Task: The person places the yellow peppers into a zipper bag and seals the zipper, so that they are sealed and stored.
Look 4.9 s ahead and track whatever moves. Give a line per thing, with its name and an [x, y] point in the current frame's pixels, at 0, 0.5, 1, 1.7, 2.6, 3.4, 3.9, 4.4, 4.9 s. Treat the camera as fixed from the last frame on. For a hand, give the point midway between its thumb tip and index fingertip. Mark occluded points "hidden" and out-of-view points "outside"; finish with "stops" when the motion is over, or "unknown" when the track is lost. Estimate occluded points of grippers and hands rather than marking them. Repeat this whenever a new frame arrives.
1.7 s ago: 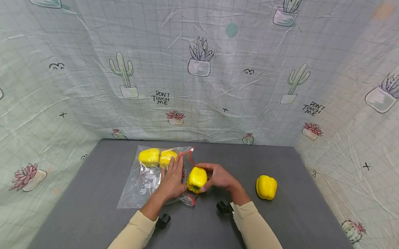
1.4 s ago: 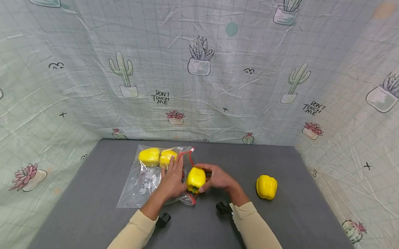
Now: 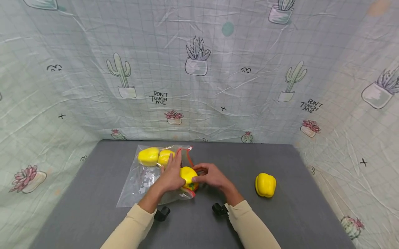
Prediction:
yellow bell pepper: [188, 178] [185, 179] [184, 181] [178, 185] [173, 188] [153, 179] stops
left hand: [180, 166] [180, 162] [178, 161] [181, 160] [179, 159] stops
right hand: [190, 175] [189, 177] [186, 177] [181, 178] [179, 181] [174, 180] [196, 166] [215, 156] [232, 153]

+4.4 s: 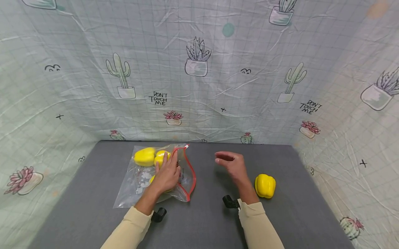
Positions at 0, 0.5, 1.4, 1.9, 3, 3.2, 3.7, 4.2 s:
yellow bell pepper: [265, 186] [265, 186] [265, 186] [263, 185] [253, 177] [252, 175] [249, 173] [248, 171]
right hand: [215, 157] [231, 154] [263, 166] [266, 177] [254, 176] [252, 175] [250, 172] [248, 170]

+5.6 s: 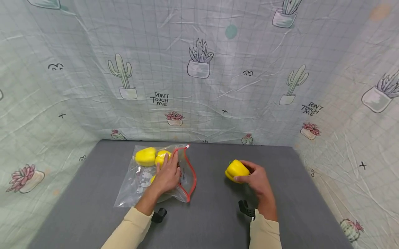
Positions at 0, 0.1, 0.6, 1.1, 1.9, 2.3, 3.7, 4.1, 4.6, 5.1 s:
yellow bell pepper: [237, 171] [236, 171] [231, 172] [224, 173] [217, 174] [213, 175] [195, 178] [192, 178] [189, 178] [187, 179]
right hand: [236, 170] [235, 170] [231, 171] [223, 173] [215, 174] [210, 175] [193, 179] [189, 179] [185, 179] [184, 180]

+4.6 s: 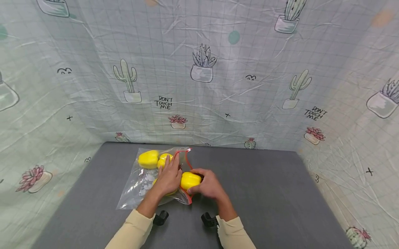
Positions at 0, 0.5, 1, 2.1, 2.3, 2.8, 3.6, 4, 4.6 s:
yellow bell pepper: [191, 181] [190, 184] [189, 184] [184, 183] [183, 183] [172, 190] [154, 180] [169, 178] [169, 178]
right hand: [187, 182] [186, 183] [186, 183] [184, 180] [187, 180] [181, 187] [176, 189] [186, 177] [193, 155]

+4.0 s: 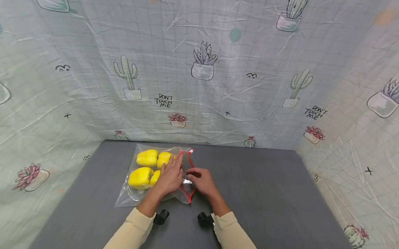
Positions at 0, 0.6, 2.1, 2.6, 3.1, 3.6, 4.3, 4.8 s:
left hand: [182, 162] [192, 166] [191, 144] stops
right hand: [186, 175] [193, 153] [191, 147] [192, 147] [192, 147] [192, 149] [192, 151] [192, 152]

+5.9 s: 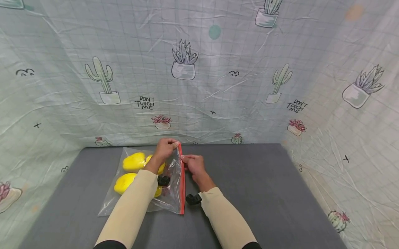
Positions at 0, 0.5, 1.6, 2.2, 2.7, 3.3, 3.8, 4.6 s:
right hand: [179, 158] [179, 160] [180, 165] [180, 168] [180, 171] [181, 175] [181, 180] [182, 186]

